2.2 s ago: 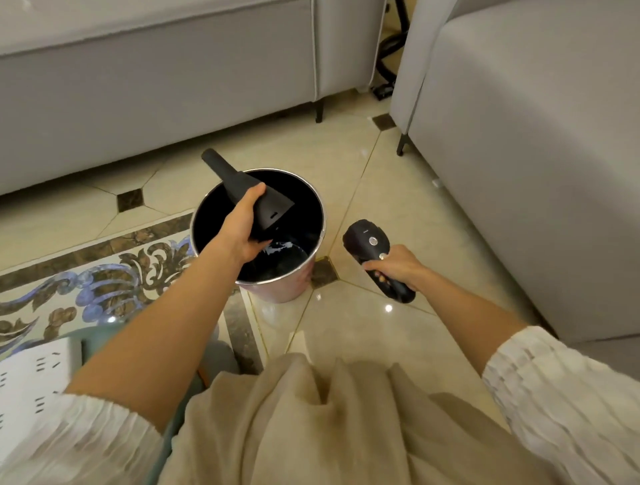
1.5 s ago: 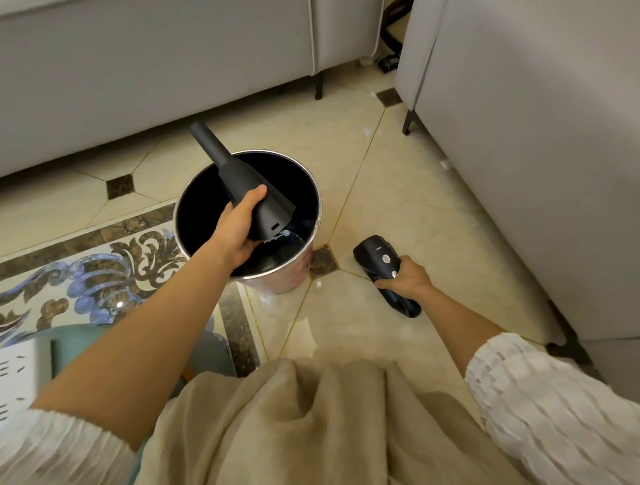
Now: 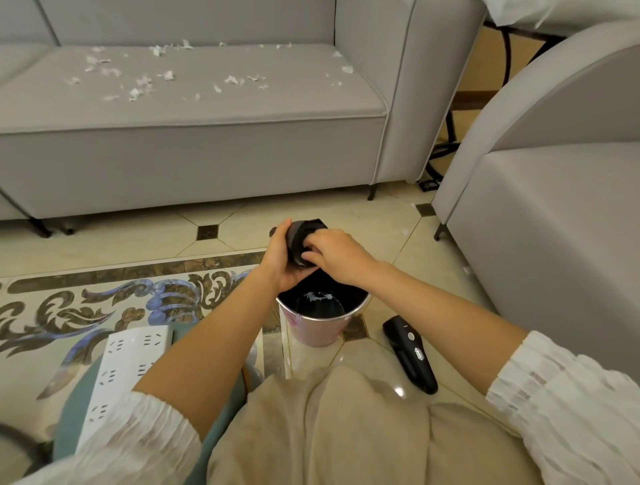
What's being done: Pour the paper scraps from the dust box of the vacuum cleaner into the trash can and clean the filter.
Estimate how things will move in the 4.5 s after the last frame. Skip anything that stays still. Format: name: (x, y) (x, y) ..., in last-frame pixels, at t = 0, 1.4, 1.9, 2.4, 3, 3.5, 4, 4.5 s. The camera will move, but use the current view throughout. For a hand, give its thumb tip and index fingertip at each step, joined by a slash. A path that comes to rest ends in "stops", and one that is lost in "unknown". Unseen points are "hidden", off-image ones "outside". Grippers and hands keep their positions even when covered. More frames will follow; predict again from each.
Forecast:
dark gray dust box with nozzle: (297, 239) (294, 244) (291, 230) (308, 237) (301, 248) (246, 250) (263, 311) (267, 319)
white pleated filter with black rim: (309, 241) (323, 267) (334, 268) (338, 275) (338, 272) (324, 264) (311, 279) (314, 269)
left hand: (292, 221)/(316, 236) (285, 235)/(302, 240) (305, 238)/(285, 235) (319, 269)/(288, 231) (310, 251)/(272, 233) (244, 239)/(235, 249) (277, 327)/(244, 309) (262, 247)/(266, 239)
right hand: (303, 250)/(306, 251) (326, 276)/(330, 277) (338, 270)/(338, 273) (343, 276)/(343, 284) (343, 273)/(342, 278) (331, 257)/(332, 267) (315, 268)/(317, 270) (319, 262)/(315, 265)

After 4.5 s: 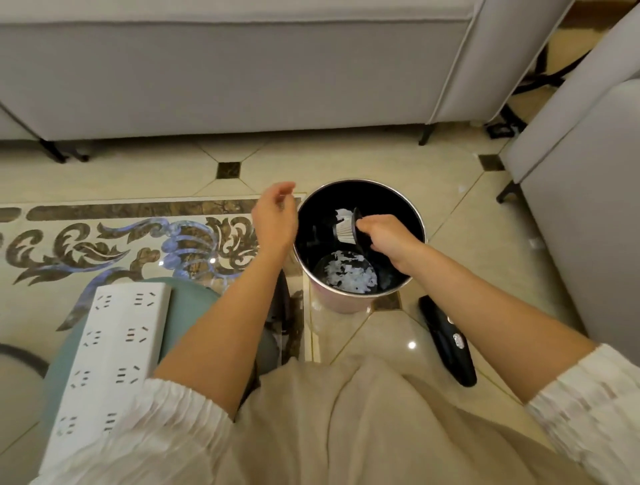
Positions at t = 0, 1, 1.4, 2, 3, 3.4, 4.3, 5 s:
dark gray dust box with nozzle: (281, 298) (281, 298) (281, 298) (279, 267) (310, 151) (345, 162) (355, 155) (356, 168)
white pleated filter with black rim: (348, 229) (369, 226) (373, 224) (358, 232) (365, 171) (373, 177) (363, 175) (360, 181)
left hand: (286, 196)/(292, 186) (352, 207)/(360, 238) (269, 186)/(270, 175) (292, 285)/(271, 284) (334, 137)/(341, 168) (350, 141)/(377, 174) (325, 132)/(353, 153) (332, 141)/(364, 167)
right hand: (356, 221)/(350, 224) (381, 225)/(370, 224) (382, 216)/(374, 218) (364, 225)/(358, 227) (367, 162)/(361, 165) (371, 163)/(363, 172) (365, 157)/(354, 169) (362, 163)/(349, 175)

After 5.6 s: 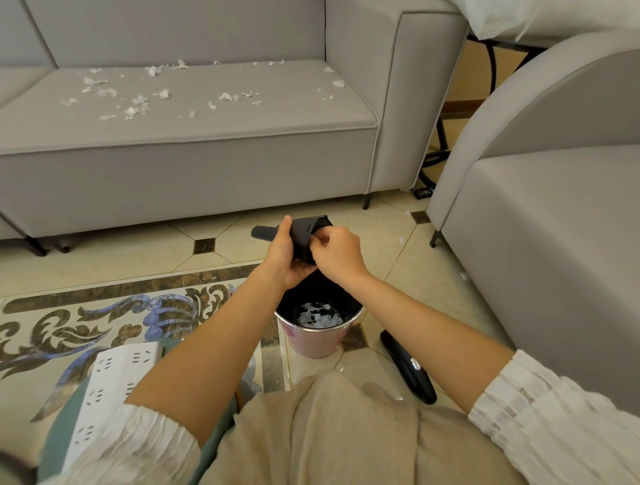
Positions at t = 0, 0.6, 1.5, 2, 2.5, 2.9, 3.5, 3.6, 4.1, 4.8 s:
dark gray dust box with nozzle: (299, 235) (297, 231) (304, 227) (306, 227) (302, 230) (298, 233) (302, 224) (302, 224) (323, 218) (318, 220)
white pleated filter with black rim: (309, 239) (309, 237) hidden hidden hidden (306, 240) (307, 232) (307, 232) (327, 223) (324, 226)
left hand: (293, 218)/(314, 232) (294, 216)/(321, 233) (293, 211)/(313, 218) (296, 214)/(325, 221) (293, 217)/(323, 226) (293, 220)/(320, 234) (295, 215)/(321, 229) (297, 216)/(322, 229) (318, 205)/(342, 223) (319, 207)/(336, 227)
right hand: (311, 235)/(307, 241) (304, 240)/(307, 249) (321, 226)/(310, 233) (313, 218)/(306, 228) (310, 224)/(305, 232) (303, 228)/(300, 239) (299, 223)/(299, 227) (301, 224)/(301, 227) (321, 219)/(325, 220) (320, 215)/(320, 224)

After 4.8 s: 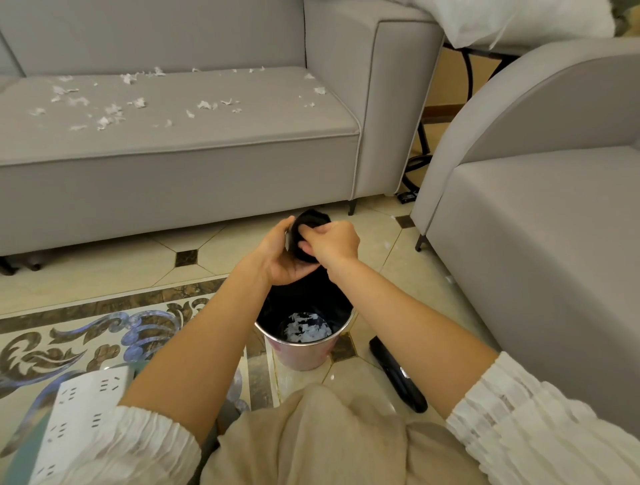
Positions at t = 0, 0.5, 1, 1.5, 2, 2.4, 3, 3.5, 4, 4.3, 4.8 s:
dark gray dust box with nozzle: (300, 231) (290, 221) (285, 225) (270, 223) (306, 233) (311, 235) (308, 234) (309, 227) (299, 231) (291, 237) (303, 239)
white pleated filter with black rim: (306, 238) (296, 225) (291, 234) (275, 228) (306, 235) (311, 238) (310, 239) (308, 232) (301, 235) (293, 241) (304, 243)
left hand: (301, 218)/(319, 238) (293, 208)/(320, 237) (290, 217)/(309, 249) (273, 221)/(298, 239) (299, 221)/(319, 239) (304, 222)/(323, 243) (298, 227)/(320, 237) (292, 226)/(318, 234) (283, 229)/(307, 235) (277, 232)/(305, 240) (292, 233)/(316, 238)
right hand: (302, 227)/(302, 236) (299, 219)/(298, 191) (286, 237)/(282, 213) (303, 228)/(308, 219) (312, 228)/(318, 217) (313, 232)/(323, 223) (300, 248)/(318, 258) (299, 235)/(302, 260) (295, 236)/(293, 257) (296, 233)/(291, 253) (300, 224)/(303, 222)

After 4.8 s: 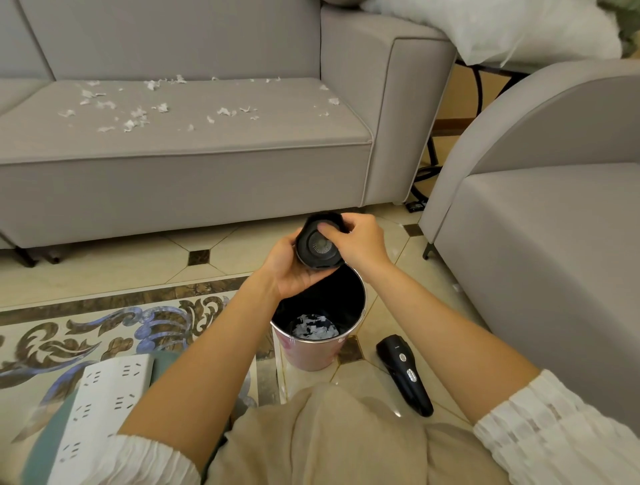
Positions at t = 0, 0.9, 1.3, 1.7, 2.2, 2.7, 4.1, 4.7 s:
dark gray dust box with nozzle: (320, 239) (315, 229) (307, 234) (299, 236) (295, 236) (299, 235) (290, 236) (293, 238)
white pleated filter with black rim: (321, 243) (334, 224) (325, 230) (316, 236) (309, 235) (303, 234) (294, 236) (298, 238)
left hand: (309, 233)/(332, 238) (302, 229)/(312, 226) (297, 218)/(304, 229) (294, 222)/(306, 225) (294, 224)/(292, 228) (296, 220)/(317, 228) (287, 229)/(318, 227) (295, 227)/(316, 231)
right hand: (319, 224)/(321, 222) (322, 223)/(317, 247) (318, 224)/(319, 234) (309, 224)/(308, 230) (305, 229)/(305, 231) (297, 231)/(293, 249) (291, 233)/(295, 255) (292, 235)/(302, 257)

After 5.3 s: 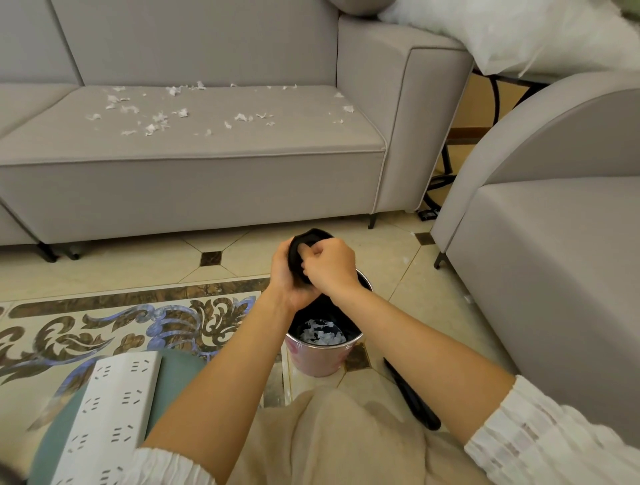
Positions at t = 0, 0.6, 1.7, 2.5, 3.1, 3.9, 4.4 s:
dark gray dust box with nozzle: (302, 249) (293, 263) (298, 242) (339, 259) (325, 255) (358, 265) (354, 264)
white pleated filter with black rim: (306, 249) (296, 266) (301, 244) (338, 261) (341, 262) (362, 265) (356, 260)
left hand: (303, 239)/(325, 243) (297, 249)/(314, 256) (298, 230)/(321, 236) (323, 241)/(341, 251) (331, 226)/(299, 234) (352, 239)/(366, 261) (351, 239)/(365, 260)
right hand: (302, 244)/(301, 266) (290, 258)/(292, 273) (338, 236)/(322, 230) (331, 264)/(346, 251) (335, 258)/(353, 231) (356, 259)/(360, 269) (367, 254)/(365, 272)

